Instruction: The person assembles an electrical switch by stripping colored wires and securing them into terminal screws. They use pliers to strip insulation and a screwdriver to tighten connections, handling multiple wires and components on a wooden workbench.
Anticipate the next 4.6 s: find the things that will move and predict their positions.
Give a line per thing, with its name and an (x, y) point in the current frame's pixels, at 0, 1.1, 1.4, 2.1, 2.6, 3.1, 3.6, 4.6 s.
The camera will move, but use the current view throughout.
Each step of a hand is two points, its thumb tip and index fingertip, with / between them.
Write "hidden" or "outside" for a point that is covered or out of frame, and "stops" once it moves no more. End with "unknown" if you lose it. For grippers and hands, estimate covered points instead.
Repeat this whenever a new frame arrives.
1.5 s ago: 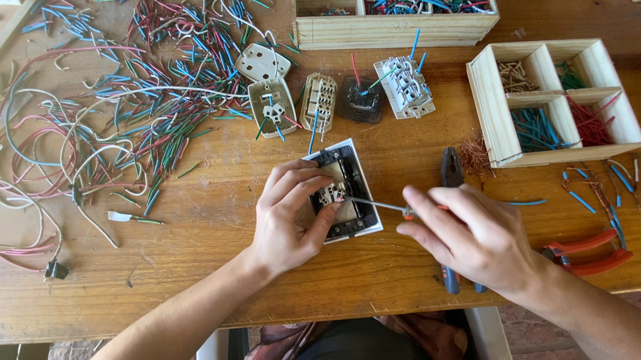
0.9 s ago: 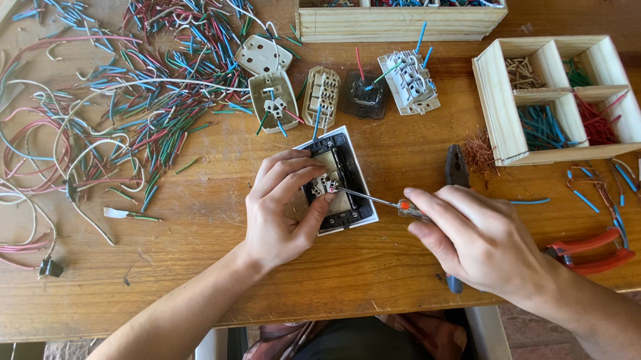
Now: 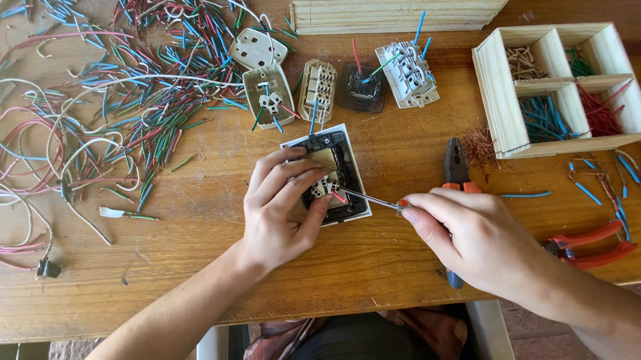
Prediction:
black and white switch plate: (327, 178) (330, 182) (329, 183) (329, 183) (330, 187) (342, 207) (342, 213) (354, 214)
orange-handled screwdriver: (401, 207) (402, 199) (400, 202) (399, 201) (392, 170) (403, 184) stops
short red wire piece: (338, 196) (335, 188) (333, 186) (337, 185) (350, 196) (353, 210) (368, 201) (448, 201)
left hand: (328, 191)/(324, 173) (328, 191)/(324, 171) (329, 190)/(323, 172) (329, 189)/(325, 169) (336, 195)/(333, 179) (345, 210)/(345, 195) (343, 219)/(347, 200) (430, 201)/(427, 206)
right hand: (409, 216)/(405, 203) (405, 199)/(402, 187) (406, 206)/(405, 191) (411, 205)/(399, 199) (393, 182)/(394, 168) (357, 208)/(351, 211) (374, 197)/(374, 204) (464, 204)/(474, 196)

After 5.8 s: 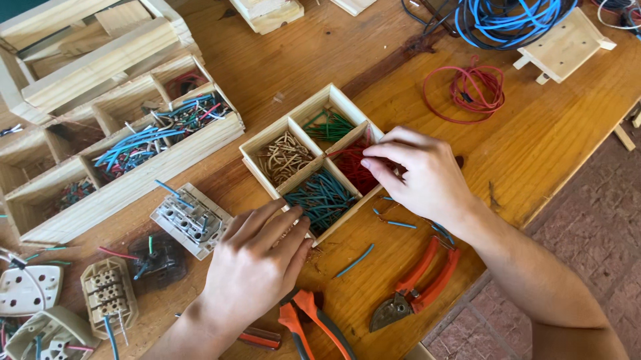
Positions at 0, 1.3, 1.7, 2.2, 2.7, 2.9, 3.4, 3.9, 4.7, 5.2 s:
short blue wire piece: hidden hidden hidden (318, 192) (241, 291) (223, 333) (232, 359) outside outside outside
orange and grey pliers: (296, 308) (296, 308) (296, 308) (296, 308) (296, 308) (293, 308) (309, 302) (309, 355) (295, 358) outside
left hand: (308, 235)/(306, 224) (264, 290)/(258, 279) (284, 260)/(278, 251) (281, 247)/(286, 235) (246, 297)/(249, 288) (236, 336)/(225, 330) outside/(230, 359) outside outside outside
right hand: (362, 162)/(364, 155) (319, 199)/(317, 190) (331, 199)/(319, 184) (323, 193)/(311, 183) (281, 333)/(299, 309) outside/(296, 324) outside/(310, 354) outside outside outside

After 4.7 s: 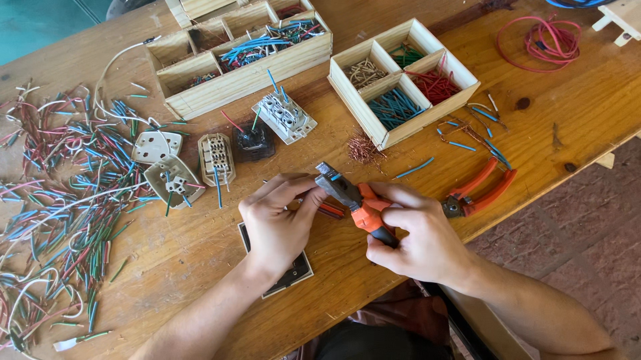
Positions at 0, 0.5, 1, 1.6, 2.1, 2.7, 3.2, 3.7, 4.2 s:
short blue wire piece: (322, 179) (324, 186) hidden hidden hidden hidden (337, 186) (317, 170) (303, 187)
orange and grey pliers: (364, 208) (365, 211) (366, 212) (369, 209) (371, 211) (371, 209) (381, 198) (382, 188) (341, 190)
left hand: (324, 184)/(321, 184) (330, 190)/(329, 190) (335, 195)/(333, 196) (338, 189)/(339, 189) (334, 190)/(338, 191) (331, 188)/(334, 193) (330, 188)/(340, 193) (318, 178)/(320, 172) (305, 192)/(302, 186)
right hand: (371, 234)/(394, 239) (369, 228)/(392, 234) (373, 231)/(381, 221) (380, 229)/(370, 184) (382, 232)/(368, 181) (378, 227)/(367, 212) (383, 224)/(378, 221) (397, 214)/(394, 217) (347, 209)/(352, 172)

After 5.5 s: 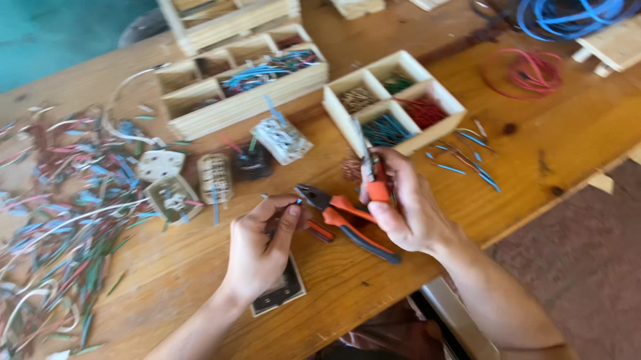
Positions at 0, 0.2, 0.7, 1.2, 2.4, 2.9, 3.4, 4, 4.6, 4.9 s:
short blue wire piece: (298, 202) (267, 206) (299, 215) (319, 213) (320, 210) (320, 211) (320, 210) (317, 206) (319, 211) (318, 216)
orange-handled pruning shears: (374, 181) (354, 175) (373, 207) (370, 235) (354, 239) (352, 239) (351, 238) (345, 235) (353, 237) (360, 233)
left hand: (295, 211)/(299, 204) (262, 216)/(271, 211) (301, 223)/(300, 215) (323, 222)/(314, 215) (315, 220)/(314, 214) (315, 222)/(313, 215) (314, 221)/(313, 217) (306, 214)/(310, 212) (310, 221)/(328, 231) (320, 227)/(319, 218)
right hand: (373, 203)/(374, 152) (366, 200)/(356, 155) (389, 240)/(370, 208) (371, 241)/(350, 214) (352, 245)/(333, 217) (350, 244)/(332, 220) (351, 244)/(331, 216) (345, 233)/(325, 217) (351, 232)/(331, 219) (356, 227)/(339, 215)

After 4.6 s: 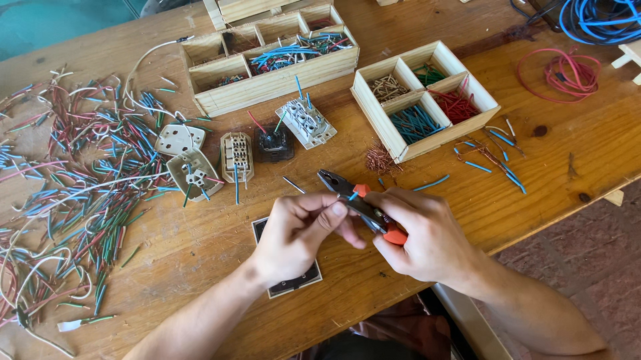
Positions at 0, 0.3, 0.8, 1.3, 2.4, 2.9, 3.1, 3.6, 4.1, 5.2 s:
short blue wire piece: (352, 197) (353, 201) (353, 252) (357, 213) (349, 203) (352, 200) (350, 198) (350, 198) (348, 198) (345, 193)
orange-handled pruning shears: (388, 226) (393, 223) (394, 257) (398, 230) (402, 214) (393, 223) (391, 223) (390, 221) (387, 221) (381, 220)
left hand: (344, 206)/(361, 218) (354, 213)/(352, 204) (349, 267)/(361, 288) (351, 229)/(357, 225) (349, 219)/(349, 213) (353, 216)/(353, 219) (351, 215)/(352, 217) (351, 213)/(353, 216) (350, 214)/(353, 214) (330, 207)/(336, 205)
right hand: (381, 222)/(363, 206) (387, 217)/(370, 203) (380, 243)/(370, 229) (393, 221)/(376, 203) (392, 218)/(373, 200) (386, 227)/(365, 210) (382, 226)/(366, 211) (375, 224)/(361, 214) (375, 221)/(363, 214) (372, 220)/(356, 208)

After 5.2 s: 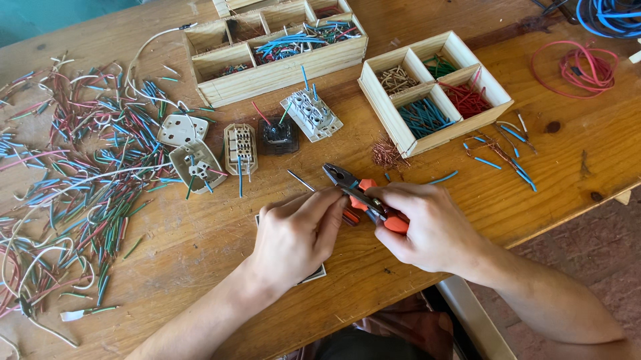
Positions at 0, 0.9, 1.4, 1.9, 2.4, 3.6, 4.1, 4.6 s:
short blue wire piece: (350, 188) (355, 191) (352, 190) (333, 178) (349, 190) (326, 193) (308, 206) (319, 236)
orange and grey pliers: (363, 192) (363, 192) (363, 192) (363, 192) (363, 192) (363, 192) (376, 190) (383, 195)
orange-handled pruning shears: (387, 216) (393, 214) (397, 209) (410, 172) (438, 152) (470, 199) (479, 204) (479, 204)
left hand: (334, 202)/(341, 200) (346, 205)/(355, 210) (349, 207)/(360, 202) (334, 192)/(349, 182) (354, 196)/(366, 200) (322, 196)/(324, 192) (308, 207)/(312, 203) (318, 242)/(321, 232)
right hand: (377, 215)/(360, 203) (375, 211)/(365, 197) (383, 210)/(364, 195) (399, 181)/(392, 186) (405, 150)/(395, 150) (404, 194)/(417, 186) (389, 216)/(381, 159) (406, 170)/(375, 158)

